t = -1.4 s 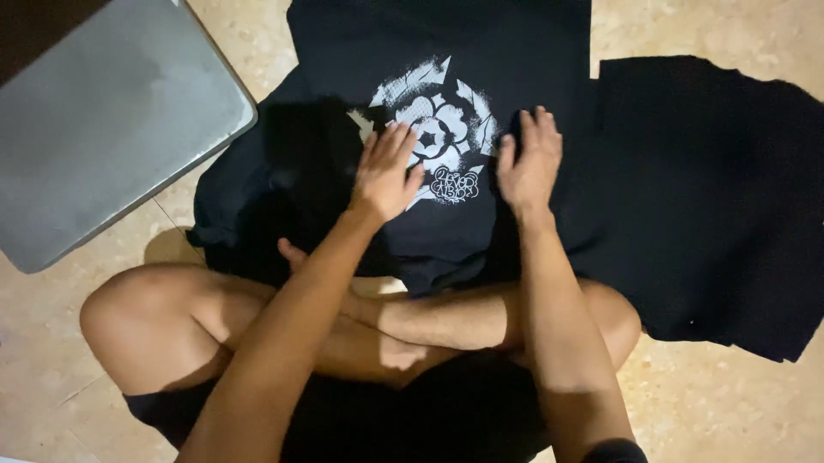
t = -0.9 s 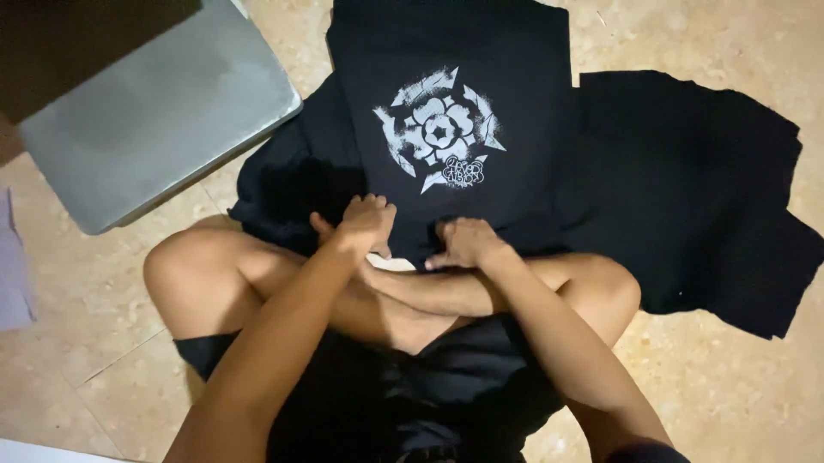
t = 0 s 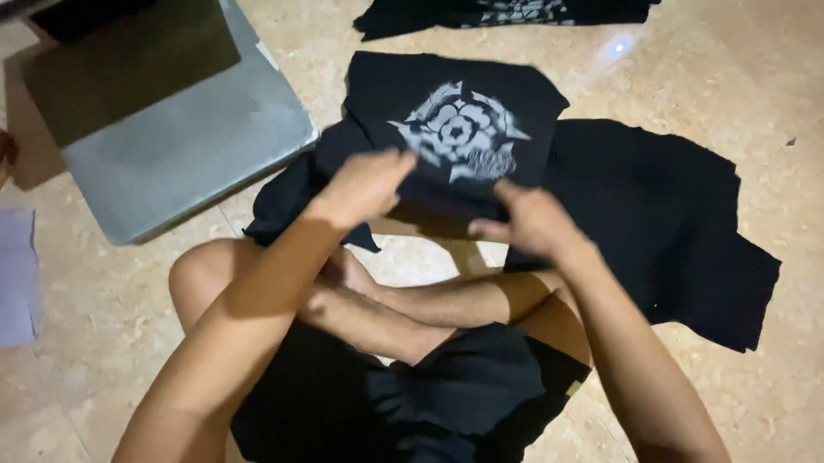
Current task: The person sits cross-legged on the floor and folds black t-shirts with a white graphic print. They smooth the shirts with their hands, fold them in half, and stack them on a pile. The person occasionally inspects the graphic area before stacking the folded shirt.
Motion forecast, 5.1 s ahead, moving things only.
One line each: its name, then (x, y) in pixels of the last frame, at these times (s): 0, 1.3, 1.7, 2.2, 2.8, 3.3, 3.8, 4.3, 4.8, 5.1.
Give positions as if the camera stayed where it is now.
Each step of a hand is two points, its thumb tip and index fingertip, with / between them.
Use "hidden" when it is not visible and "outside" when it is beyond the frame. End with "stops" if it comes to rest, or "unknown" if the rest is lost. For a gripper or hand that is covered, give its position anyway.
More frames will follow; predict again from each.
black t-shirt with white flower print: (455, 132) (447, 184) (450, 181) (445, 186) (507, 157) (479, 198) (443, 202) (468, 184) (469, 192) (477, 205)
left hand: (394, 198)/(410, 159) (379, 175)/(363, 154) (382, 183)/(365, 148) (424, 203)/(424, 184) (476, 78)/(486, 83) (438, 90)/(461, 124) (472, 107)/(482, 147) (485, 124)/(492, 132) (502, 124)/(509, 137) (503, 142)/(506, 149)
right hand: (474, 231)/(497, 206) (498, 176)/(514, 181) (510, 173)/(522, 174) (456, 201)/(456, 179) (575, 107)/(571, 92) (577, 128)/(563, 126) (492, 158)/(487, 114) (514, 134)/(501, 142) (499, 142)/(498, 120) (508, 150)/(509, 150)

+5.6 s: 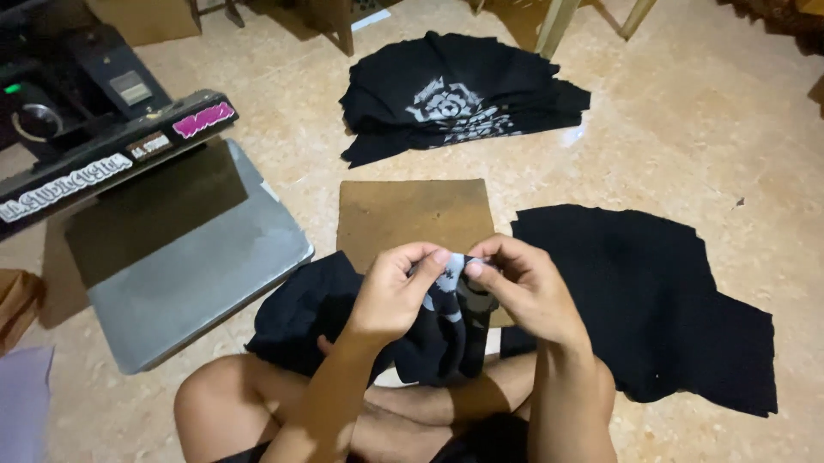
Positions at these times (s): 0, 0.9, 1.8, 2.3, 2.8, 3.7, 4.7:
black t-shirt with white flower print: (444, 309) (466, 335) (478, 342) (485, 343) (487, 343) (484, 343) (471, 344)
left hand: (446, 252)/(459, 263) (463, 285)/(476, 292) (472, 319)/(483, 316) (478, 325)/(482, 328) (480, 326)/(486, 327) (478, 325)/(483, 327) (471, 316)/(472, 321)
right hand: (468, 270)/(464, 264) (504, 286)/(493, 284) (513, 311)/(499, 308) (510, 311)/(495, 309) (511, 309)/(494, 307) (510, 310)/(493, 309) (505, 304)/(484, 307)

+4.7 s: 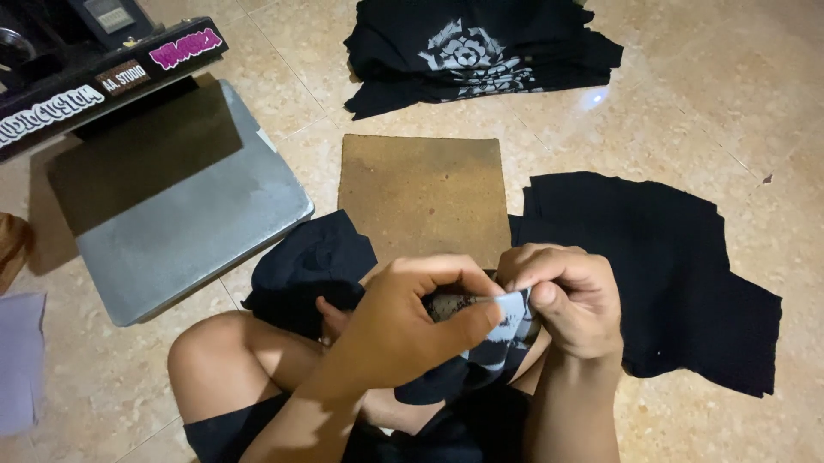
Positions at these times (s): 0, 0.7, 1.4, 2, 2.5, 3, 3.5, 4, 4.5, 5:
black t-shirt with white flower print: (496, 334) (422, 246) (466, 237) (453, 218) (441, 239) (444, 258) (459, 195) (486, 125) (444, 203) (437, 203)
left hand: (500, 305)/(498, 309) (405, 170)/(420, 176) (461, 207)/(454, 210) (445, 195)/(455, 182) (376, 152)/(373, 166) (440, 233)/(467, 208) (386, 122)/(397, 105) (342, 139)/(370, 114) (349, 274)/(353, 273) (426, 277)/(425, 255)
right hand: (539, 292)/(511, 292) (459, 264)/(462, 212) (555, 177)/(535, 194) (489, 211)/(489, 186) (554, 183)/(545, 197) (482, 271)/(509, 215) (611, 177)/(598, 158) (662, 182)/(641, 177) (518, 300)/(520, 306) (488, 270)/(487, 268)

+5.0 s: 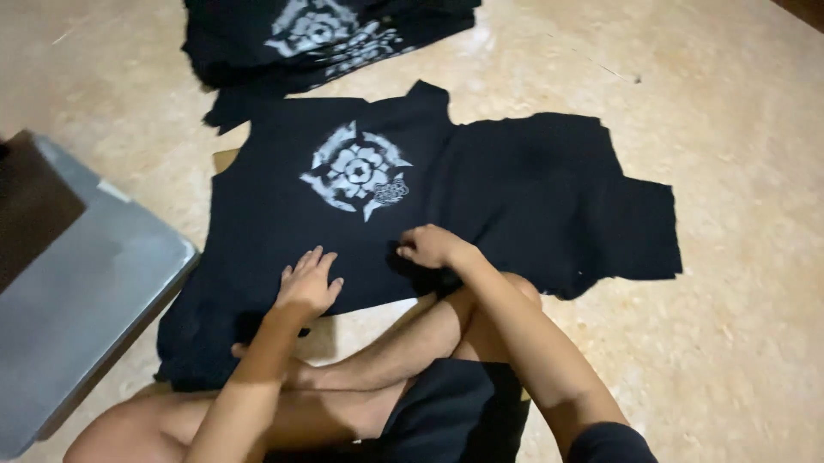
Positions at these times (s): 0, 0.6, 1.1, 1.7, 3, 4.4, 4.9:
black t-shirt with white flower print: (341, 193) (337, 190) (337, 190) (337, 190) (367, 203) (374, 190) (391, 116)
stack of plain black shirt panels: (547, 199) (560, 190) (585, 187) (648, 320) (622, 329) stops
left hand: (339, 278)/(334, 255) (422, 248)/(411, 219) (538, 274)/(532, 243) (594, 399)/(589, 364) (325, 226)/(313, 209) (288, 150)/(288, 152) (264, 71)/(250, 56)
right hand: (399, 250)/(400, 247) (537, 220)/(547, 197) (547, 236)/(563, 220) (599, 362)/(624, 353) (413, 198)/(409, 187) (463, 131)/(462, 134) (537, 92)/(543, 90)

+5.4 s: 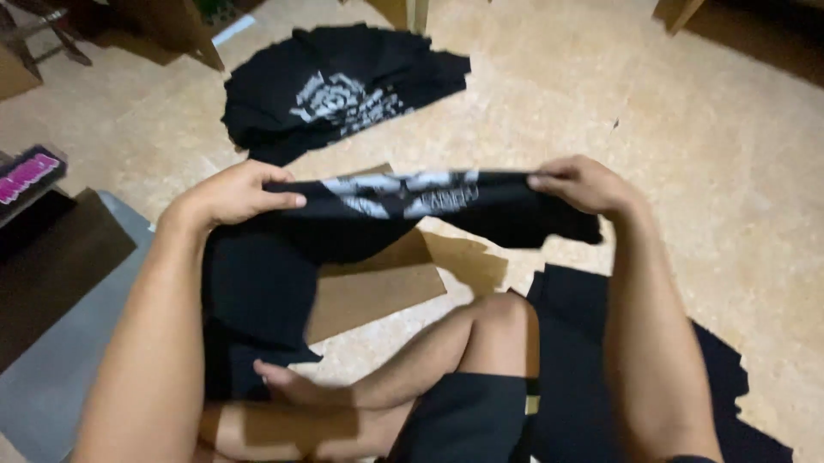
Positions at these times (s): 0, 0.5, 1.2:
black t-shirt with white flower print: (406, 206) (481, 185) (488, 197)
left hand: (299, 201)/(297, 202) (391, 132)/(391, 135) (406, 225)/(410, 216)
right hand: (532, 184)/(526, 184) (580, 167)/(576, 166) (548, 261)/(550, 247)

